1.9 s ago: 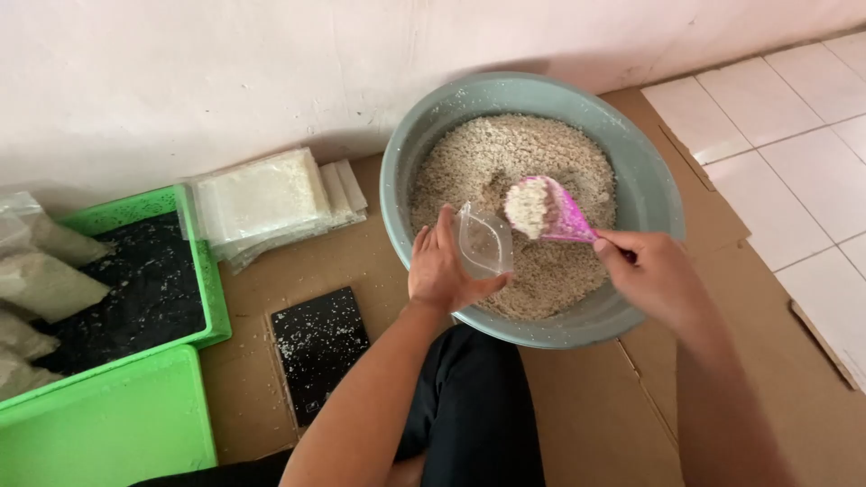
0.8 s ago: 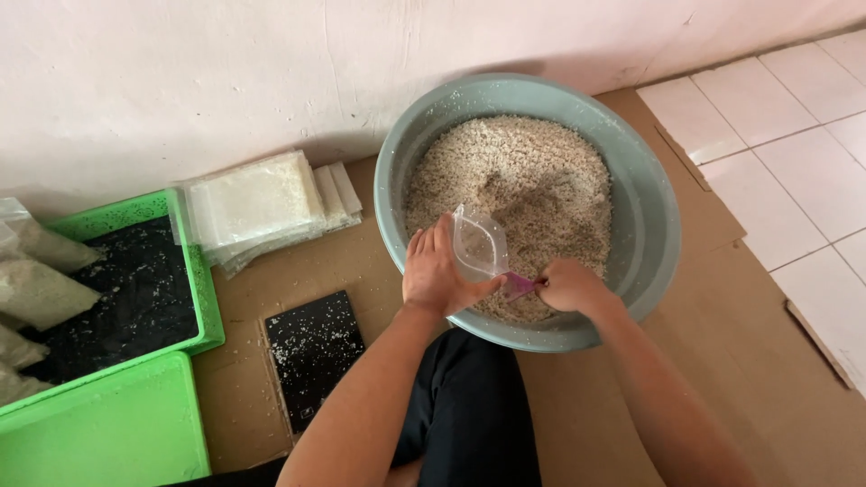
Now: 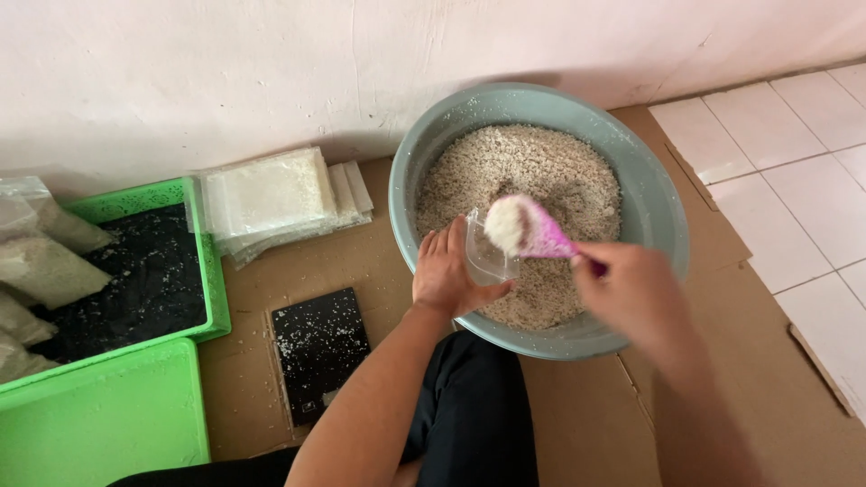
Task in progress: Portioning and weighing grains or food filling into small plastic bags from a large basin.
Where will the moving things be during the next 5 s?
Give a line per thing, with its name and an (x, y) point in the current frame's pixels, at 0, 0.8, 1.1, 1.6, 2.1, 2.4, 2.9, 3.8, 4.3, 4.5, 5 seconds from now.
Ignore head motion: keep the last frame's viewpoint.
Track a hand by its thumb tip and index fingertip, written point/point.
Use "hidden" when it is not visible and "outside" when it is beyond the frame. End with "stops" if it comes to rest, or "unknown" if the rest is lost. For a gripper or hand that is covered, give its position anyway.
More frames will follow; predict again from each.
pink plastic scoop: (536, 233) (552, 277) (536, 302) (574, 269) (524, 242) (583, 231) (527, 297) (514, 241) (539, 260) (527, 270) (559, 240)
left hand: (515, 293)/(460, 221) (516, 293)/(460, 222) (522, 297)/(461, 222) (517, 289)/(457, 217) (517, 291)/(442, 215) stops
right hand: (572, 271)/(564, 263) (583, 292)/(590, 304) (555, 304)/(580, 316) (616, 287)/(602, 285) (561, 284)/(560, 264) (611, 263)/(614, 262) (545, 301)/(566, 315) (550, 283)/(551, 265) (563, 276)/(570, 296) (537, 278)/(551, 298) (591, 268)/(584, 265)

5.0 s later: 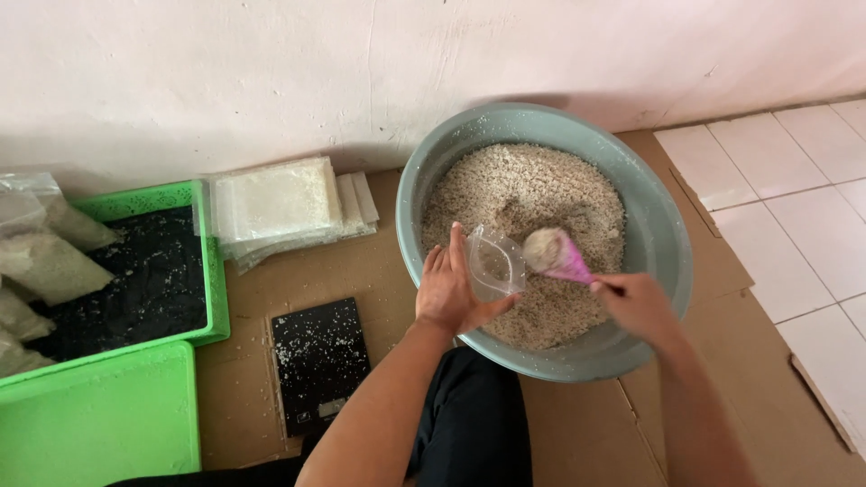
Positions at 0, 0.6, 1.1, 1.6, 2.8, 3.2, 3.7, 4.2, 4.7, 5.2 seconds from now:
pink plastic scoop: (564, 260) (535, 253) (566, 265) (537, 315) (552, 264) (533, 282) (571, 240) (567, 239) (565, 321) (560, 298)
right hand: (596, 289)/(588, 285) (570, 299)/(574, 275) (595, 288)/(595, 298) (556, 322)/(579, 340) (577, 286)/(585, 302) (550, 292)/(567, 314) (609, 279)/(604, 263) (598, 280)/(598, 271) (587, 323)/(599, 335) (595, 311)/(587, 311)

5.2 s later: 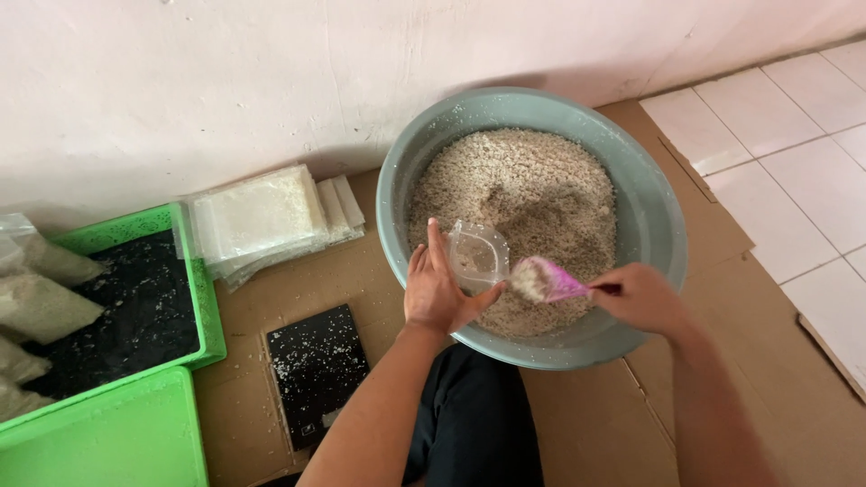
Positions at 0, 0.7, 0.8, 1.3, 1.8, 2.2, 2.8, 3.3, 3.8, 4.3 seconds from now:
pink plastic scoop: (552, 283) (522, 235) (534, 227) (524, 305) (556, 261) (523, 236) (550, 273) (541, 280) (524, 241) (550, 285)
right hand: (588, 293)/(581, 293) (557, 266)/(561, 257) (571, 267)/(570, 254) (547, 306)/(567, 318) (601, 286)/(591, 282) (557, 272)/(558, 258) (573, 282)/(583, 300) (572, 291)/(569, 300) (560, 280)/(559, 261) (581, 309)/(585, 316)

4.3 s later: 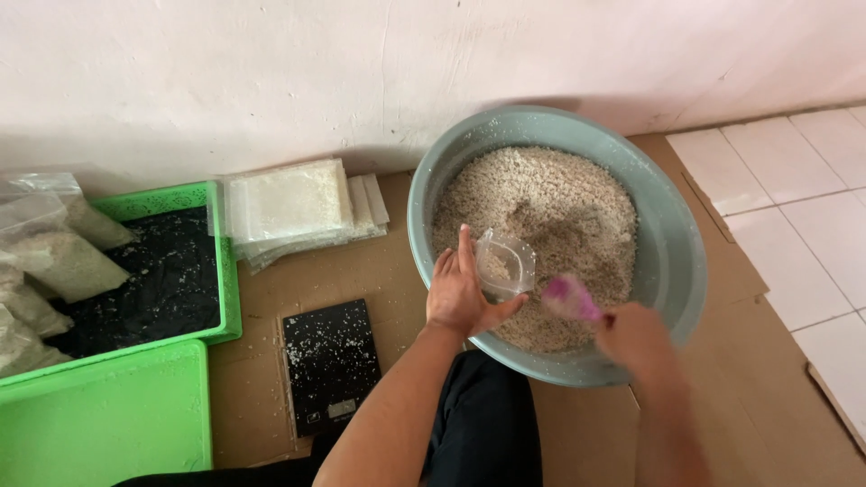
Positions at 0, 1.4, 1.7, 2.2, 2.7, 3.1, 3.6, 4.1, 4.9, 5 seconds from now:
pink plastic scoop: (572, 300) (566, 333) (566, 333) (566, 333) (566, 333) (566, 333) (566, 333) (566, 333) (560, 303) (553, 304)
small clear zip bag: (503, 265) (327, 414) (315, 416) (313, 378) (324, 381) (325, 383) stops
left hand: (528, 305)/(461, 229) (276, 421)/(283, 413) (273, 430)/(272, 422) (278, 392)/(276, 391) (290, 384)/(291, 380) (295, 390)/(293, 386) (282, 393)/(284, 375) (236, 374)/(206, 363) (221, 368)/(213, 371) (226, 367)/(213, 370)
right hand: (601, 328)/(604, 336) (367, 391)/(366, 385) (347, 411)/(343, 404) (354, 364)/(346, 364) (361, 371)/(354, 372) (361, 371)/(353, 373) (389, 379)/(371, 357) (604, 286)/(613, 265) (606, 313)/(601, 321) (577, 308)/(594, 324)

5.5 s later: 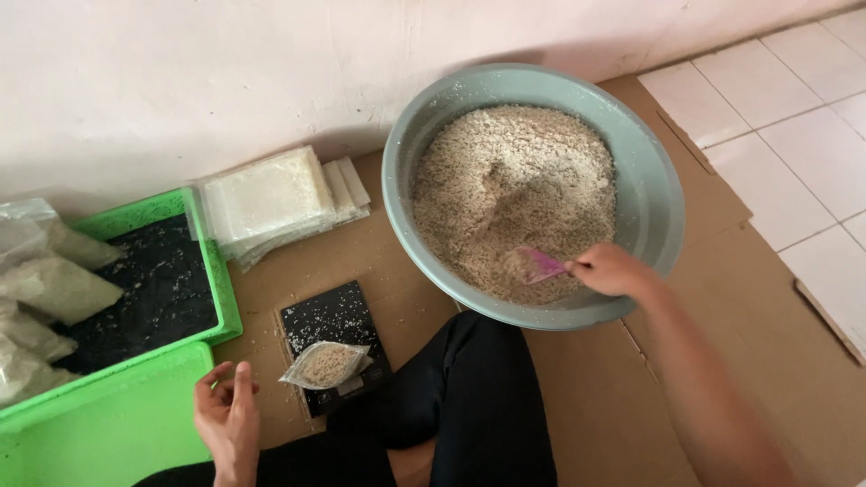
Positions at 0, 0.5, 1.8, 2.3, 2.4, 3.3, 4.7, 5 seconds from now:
pink plastic scoop: (545, 265) (525, 242) (316, 379) (333, 333) (357, 308) (511, 256) (336, 337) (325, 350)
left hand: (242, 366)/(228, 365) (288, 370)/(273, 352) (297, 371)/(280, 356) (264, 365)/(278, 355) (249, 365)/(271, 361) (246, 363)/(258, 364) (295, 370)/(280, 354) (295, 368)/(279, 353)
right hand: (568, 268)/(589, 288) (581, 250)/(577, 263) (385, 363)/(383, 353) (412, 332)/(410, 358) (436, 317)/(427, 336) (530, 256)/(554, 274) (409, 329)/(413, 330) (393, 334)/(395, 333)

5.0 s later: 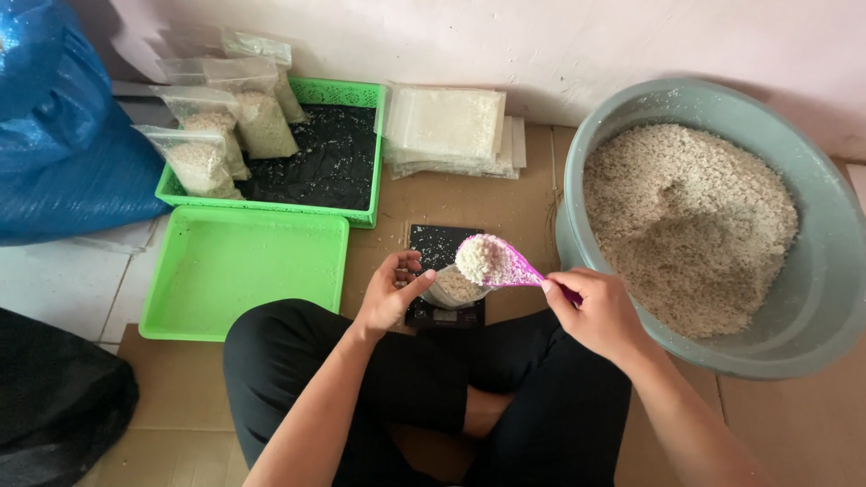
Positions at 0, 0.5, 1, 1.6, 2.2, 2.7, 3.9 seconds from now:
pink plastic scoop: (503, 265) (491, 280) (621, 232) (691, 263) (666, 278) (706, 256) (490, 282)
left hand: (434, 274)/(417, 257) (434, 274)/(418, 256) (388, 251)/(394, 257) (370, 245)/(385, 259) (375, 249)/(385, 262) (394, 258)/(390, 259) (432, 273)/(409, 256)
right hand: (545, 284)/(543, 285) (531, 303)/(535, 298) (648, 278)/(635, 280) (717, 284)/(722, 305) (694, 293)/(711, 320) (745, 293)/(735, 294) (527, 307)/(531, 298)

